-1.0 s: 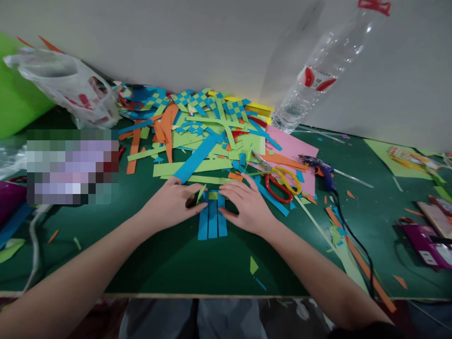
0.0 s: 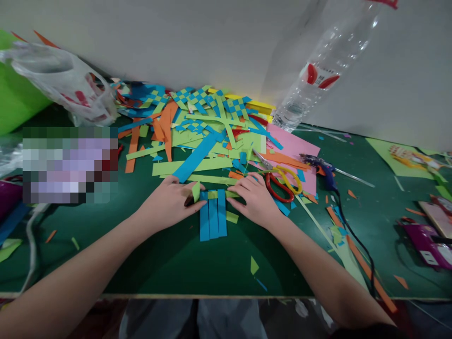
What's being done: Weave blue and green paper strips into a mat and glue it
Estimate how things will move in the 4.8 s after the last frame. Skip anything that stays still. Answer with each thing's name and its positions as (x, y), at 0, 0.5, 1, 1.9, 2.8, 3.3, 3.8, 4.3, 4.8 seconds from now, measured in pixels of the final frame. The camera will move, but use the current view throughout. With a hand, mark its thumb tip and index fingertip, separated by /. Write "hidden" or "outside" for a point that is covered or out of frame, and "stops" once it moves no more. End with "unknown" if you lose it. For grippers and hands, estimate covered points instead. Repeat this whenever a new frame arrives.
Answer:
green paper strip: (196, 192) (200, 192) (203, 191) (200, 195) (205, 196) stops
left hand: (207, 202)/(202, 195) (206, 199)/(203, 187) (204, 197)/(204, 187) (207, 204)/(200, 200) (208, 203)/(203, 199) (210, 204)/(194, 208) (210, 206)/(196, 208) (209, 206)/(200, 206) (208, 211)/(203, 205)
right hand: (228, 197)/(228, 192) (227, 196)/(230, 193) (227, 195)/(230, 192) (230, 194)/(233, 191) (218, 222)/(216, 214) (226, 214)/(232, 213) (221, 225)/(221, 219) (213, 231)/(206, 199) (216, 241)/(205, 208)

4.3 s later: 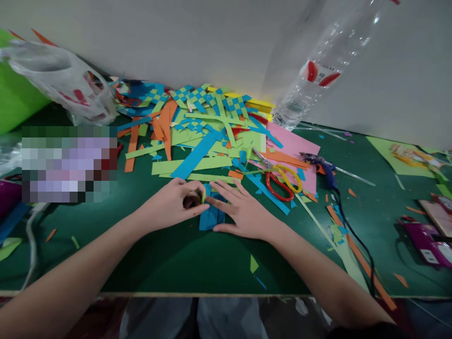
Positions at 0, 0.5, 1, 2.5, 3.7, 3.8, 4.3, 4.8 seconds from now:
green paper strip: (203, 196) (204, 197) (210, 204) (220, 204) (224, 217) stops
left hand: (209, 205)/(199, 205) (208, 210)/(203, 204) (208, 217)/(205, 205) (204, 210)/(203, 209) (205, 213)/(205, 215) (204, 212)/(208, 214) stops
right hand: (213, 230)/(205, 198) (216, 239)/(205, 207) (217, 239)/(209, 209) (213, 221)/(215, 211) (213, 197)/(220, 207) (213, 197)/(220, 206) (216, 193)/(212, 201) (225, 205)/(213, 205)

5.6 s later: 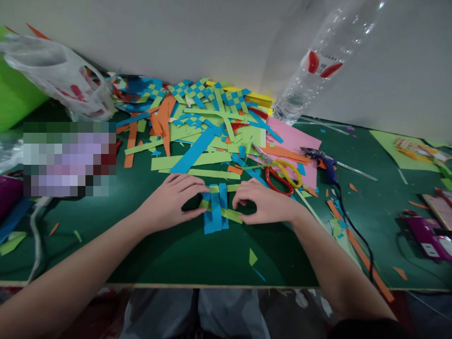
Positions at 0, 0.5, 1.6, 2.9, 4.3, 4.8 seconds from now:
green paper strip: (222, 212) (221, 214) (219, 205) (221, 205) (220, 202) (220, 200)
left hand: (205, 205)/(208, 194) (208, 214)/(212, 186) (202, 211)/(206, 188) (207, 211)/(215, 184) stops
right hand: (238, 217)/(237, 212) (237, 220)/(234, 209) (234, 204)/(233, 198) (224, 216)/(225, 194) (225, 209)/(225, 197) (226, 208)/(226, 195)

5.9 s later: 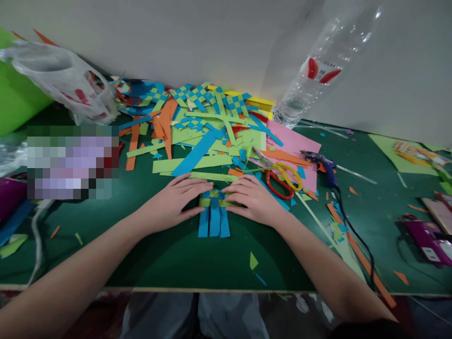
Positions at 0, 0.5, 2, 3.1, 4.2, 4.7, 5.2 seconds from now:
right hand: (226, 209)/(224, 202) (221, 220)/(221, 199) (222, 213)/(219, 193) (227, 211)/(227, 198) (223, 216)/(221, 195) (224, 211)/(221, 194) (226, 205)/(223, 191)

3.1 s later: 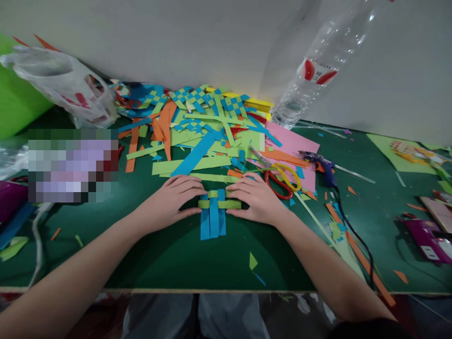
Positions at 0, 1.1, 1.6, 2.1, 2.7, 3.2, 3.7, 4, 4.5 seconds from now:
left hand: (203, 211)/(207, 196) (206, 212)/(214, 192) (205, 208)/(212, 191) (205, 206)/(211, 190) (198, 196)/(200, 192) (201, 198)/(204, 196) (206, 213)/(218, 193) (205, 211)/(216, 192) (204, 206)/(209, 193)

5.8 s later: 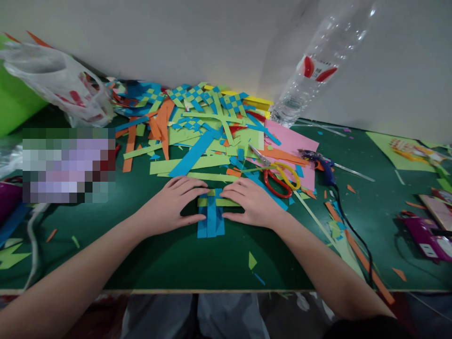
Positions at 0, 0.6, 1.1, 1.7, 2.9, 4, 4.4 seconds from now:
blue and green woven paper mat: (211, 212) (211, 212) (211, 212) (211, 212) (213, 203) stops
green paper strip: (219, 202) (219, 202) (219, 202) (219, 201) (219, 191) stops
left hand: (205, 216)/(209, 194) (204, 208)/(209, 190) (204, 208)/(208, 193) (203, 206)/(208, 192) (204, 198)/(207, 185) (199, 198)/(209, 190) (199, 195)/(203, 180)
right hand: (222, 216)/(220, 197) (222, 213)/(221, 198) (223, 210)/(224, 201) (224, 209)/(224, 199) (229, 193)/(227, 185) (245, 184)/(232, 169) (219, 223)/(194, 217)

